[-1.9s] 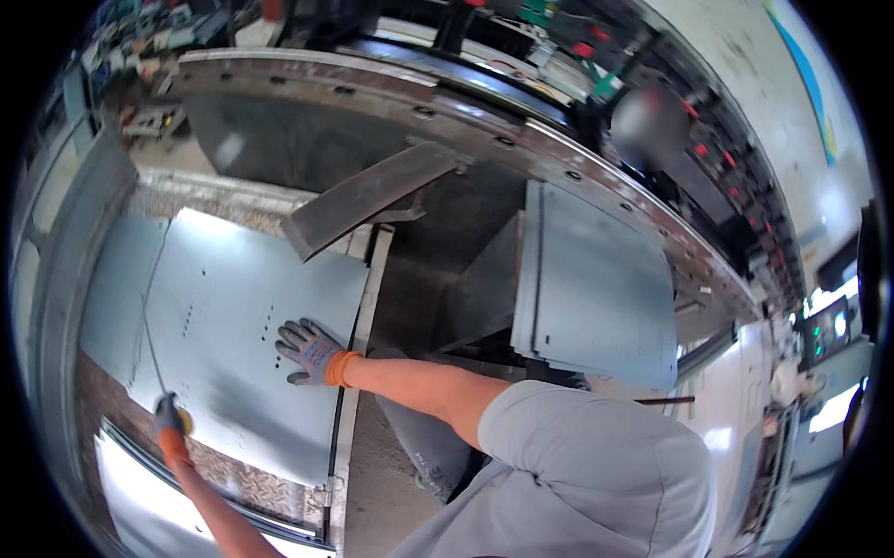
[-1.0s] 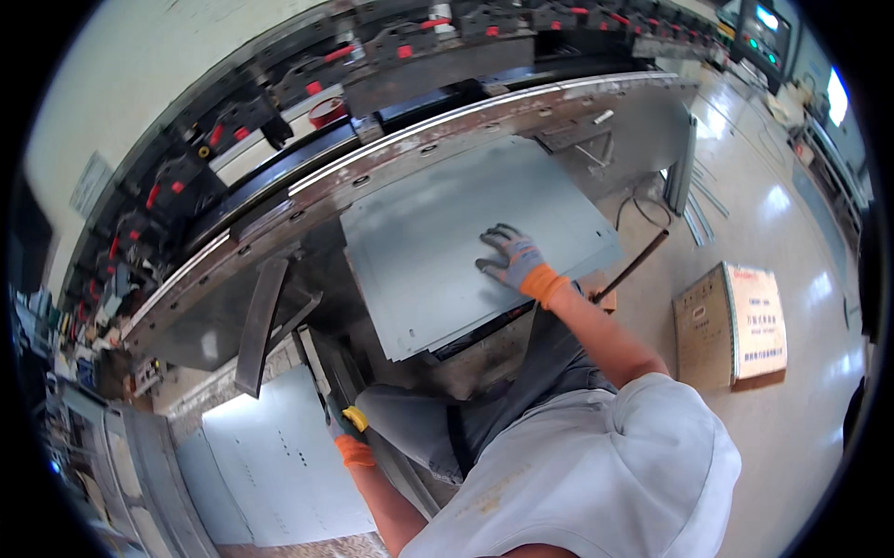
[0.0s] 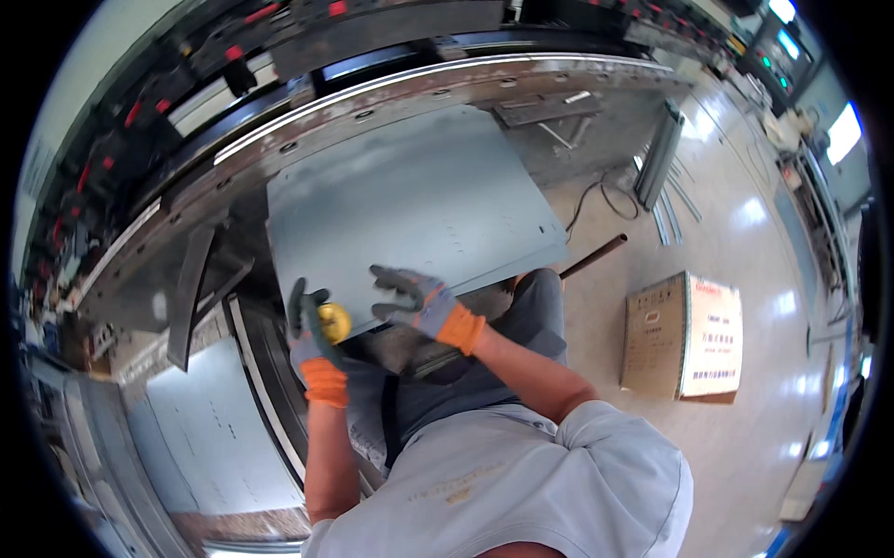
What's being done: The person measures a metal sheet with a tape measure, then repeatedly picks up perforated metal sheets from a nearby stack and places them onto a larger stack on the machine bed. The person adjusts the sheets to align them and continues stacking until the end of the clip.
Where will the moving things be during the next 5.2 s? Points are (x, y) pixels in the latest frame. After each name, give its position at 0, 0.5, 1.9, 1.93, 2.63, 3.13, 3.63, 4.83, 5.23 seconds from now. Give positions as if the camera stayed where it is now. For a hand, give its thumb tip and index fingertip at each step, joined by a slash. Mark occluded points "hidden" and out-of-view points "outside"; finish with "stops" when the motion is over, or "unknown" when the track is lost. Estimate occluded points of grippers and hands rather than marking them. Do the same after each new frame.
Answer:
yellow tape measure: (332, 322) (559, 157) (557, 107) stops
perforated metal sheet: (405, 216) (428, 209) (413, 215) (413, 215) (413, 215) (413, 215) (421, 202) (458, 254) (499, 258)
green stool with purple seat: hidden hidden hidden hidden (481, 358) (501, 396) stops
left hand: (306, 300)/(306, 285) (426, 262)/(401, 223) (440, 353)/(433, 354) (438, 359)/(431, 361) (480, 353)/(473, 334) (431, 262)/(393, 234) (463, 270)/(421, 238) (336, 350)/(362, 332) (434, 341)/(436, 323)
right hand: (383, 313)/(384, 268) (561, 153)/(561, 147) (447, 370)/(450, 364) (448, 369)/(451, 364) (477, 353)/(473, 345) (564, 275)/(569, 266) (586, 226)/(596, 224) (510, 322)/(507, 312) (575, 304)/(571, 291)

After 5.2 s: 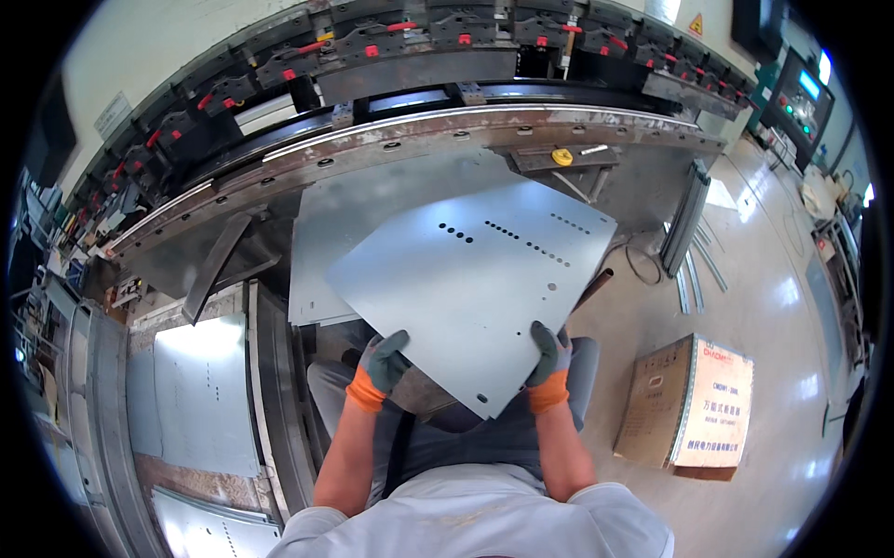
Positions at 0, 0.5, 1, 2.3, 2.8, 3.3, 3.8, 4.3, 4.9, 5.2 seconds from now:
perforated metal sheet: (475, 279) (531, 205) (526, 193) (419, 191) (421, 191) (416, 195) stops
left hand: (399, 339)/(405, 325) (455, 237)/(475, 236) (472, 235)/(486, 229) (398, 263)/(412, 255) (410, 266)/(424, 258) (416, 264)/(433, 259) stops
right hand: (538, 329)/(538, 318) (618, 256)/(610, 246) (618, 222)/(608, 219) (562, 255)/(534, 237) (536, 253)/(531, 243) (540, 256)/(537, 243) stops

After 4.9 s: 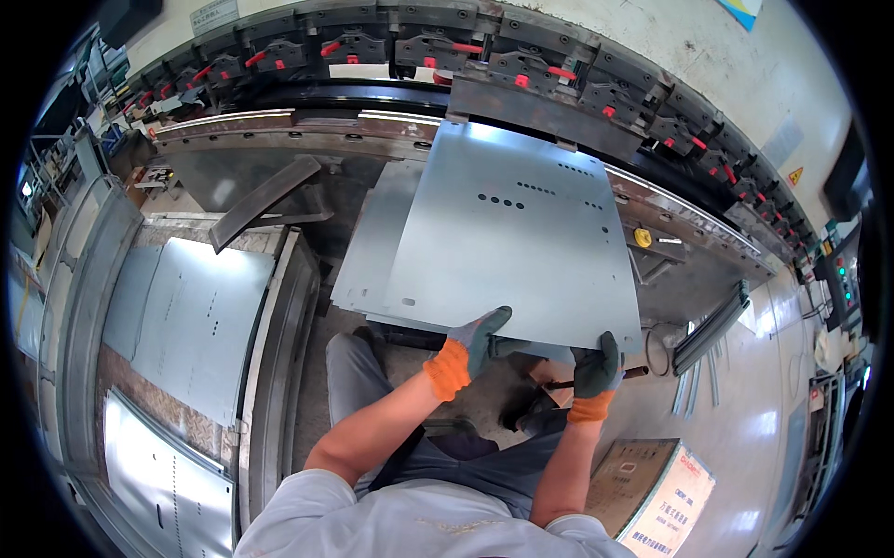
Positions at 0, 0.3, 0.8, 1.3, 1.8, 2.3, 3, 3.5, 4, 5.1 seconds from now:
perforated metal sheet: (517, 227) (515, 231) (521, 228) (598, 97) (597, 112) (569, 101) (572, 123) (615, 289) (608, 288) (531, 216)
left hand: (503, 309)/(516, 309) (501, 310)/(515, 308) (504, 303)/(517, 301) (513, 53)/(546, 70) (419, 38)/(502, 68) (408, 27)/(463, 57) (430, 68)/(451, 60) (555, 309)/(569, 302) (489, 250)/(497, 236) (433, 254)/(445, 242)
right hand: (610, 339)/(610, 321) (608, 339)/(610, 321) (615, 334)/(611, 318) (605, 343)/(585, 319) (600, 356)/(579, 338) (601, 360)/(581, 343) (581, 353)/(564, 331) (555, 379)/(581, 364) (639, 394)/(645, 380) (625, 299)/(625, 283)

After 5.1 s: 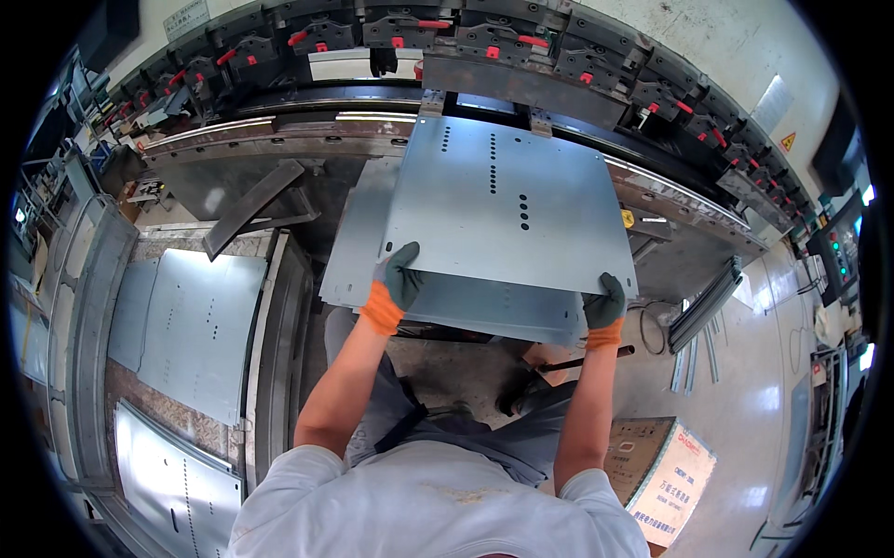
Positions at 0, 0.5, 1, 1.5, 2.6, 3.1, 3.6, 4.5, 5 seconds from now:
perforated metal sheet: (506, 202) (508, 201) (514, 206) (504, 206) (549, 128) (551, 124) (550, 123) (547, 247) (550, 280)
left hand: (411, 245)/(422, 233) (413, 244)/(423, 232) (411, 246)/(420, 237) (413, 244)/(422, 235) (378, 69)/(438, 92) (393, 76)/(437, 89) (394, 77)/(437, 88) (458, 263)/(475, 260) (399, 246)/(405, 240)
right hand: (607, 279)/(608, 263) (608, 278)/(608, 267) (608, 275)/(606, 260) (607, 275)/(607, 262) (537, 300)/(531, 286) (535, 299)/(530, 285) (536, 296)/(531, 285) (548, 329)/(534, 309) (581, 380)/(583, 367)

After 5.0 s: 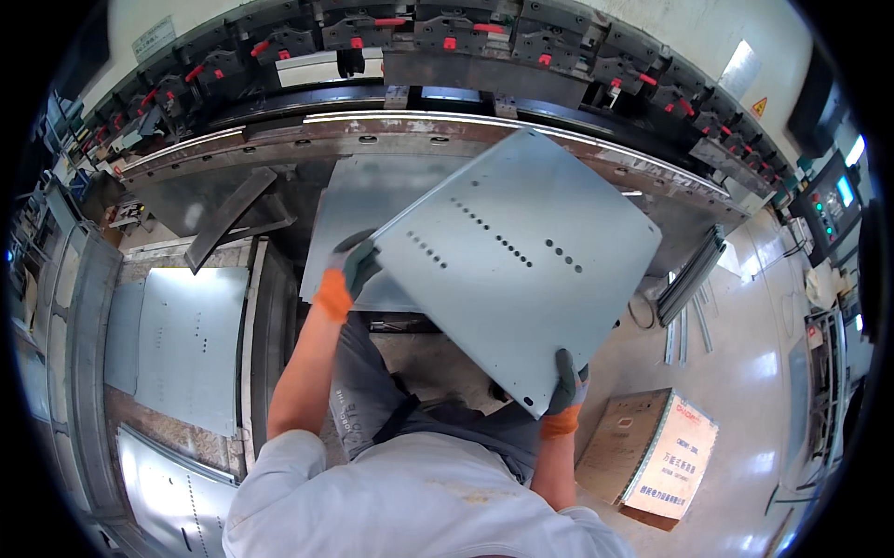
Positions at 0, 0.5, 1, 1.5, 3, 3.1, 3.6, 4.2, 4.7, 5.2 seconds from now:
perforated metal sheet: (517, 258) (439, 220) (458, 203) (458, 204) (453, 195) (450, 170) (494, 100) (489, 99) (492, 101) (484, 149)
left hand: (365, 242)/(371, 235) (300, 287)/(309, 284) (337, 260)/(345, 261) (339, 259)/(347, 261) (326, 246)/(342, 248) (288, 211)/(348, 205) (306, 85)/(361, 99) (317, 90)/(361, 99) (312, 93)/(349, 96) (322, 136)/(331, 130)
right hand: (561, 354)/(562, 340) (543, 275)/(532, 267) (597, 236)/(561, 227) (578, 293)/(561, 276) (580, 286)/(567, 266) (578, 293)/(562, 264) (530, 306)/(521, 283) (525, 310)/(515, 289) stops

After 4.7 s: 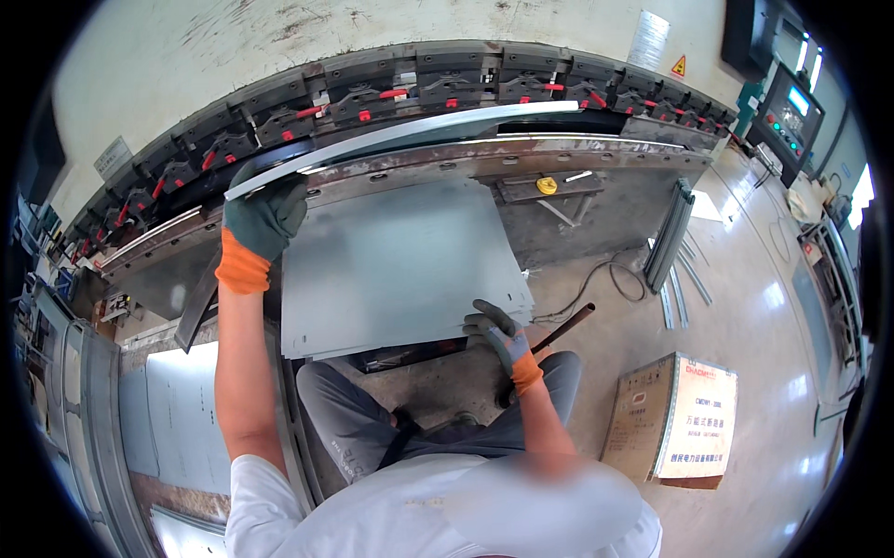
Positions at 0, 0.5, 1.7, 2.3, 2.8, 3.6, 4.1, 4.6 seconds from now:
perforated metal sheet: (402, 137) (411, 182) (410, 260) (394, 296) (406, 293) (409, 268) stops
green stool with purple seat: hidden hidden hidden hidden (451, 411) (495, 426) (512, 408) (511, 407)
left hand: (248, 171)/(280, 165) (266, 206)/(274, 197) (309, 336)/(312, 333) (292, 349)/(286, 352) (361, 285)/(356, 266) (458, 143)/(452, 142) (444, 113)/(436, 125) (495, 127)/(504, 120)
right hand: (488, 325)/(478, 305) (488, 326)/(482, 305) (485, 346)/(486, 340) (459, 375)/(453, 367) (476, 398)/(467, 388) (516, 381)/(504, 381) (526, 361)/(515, 366) (525, 360)/(514, 364)

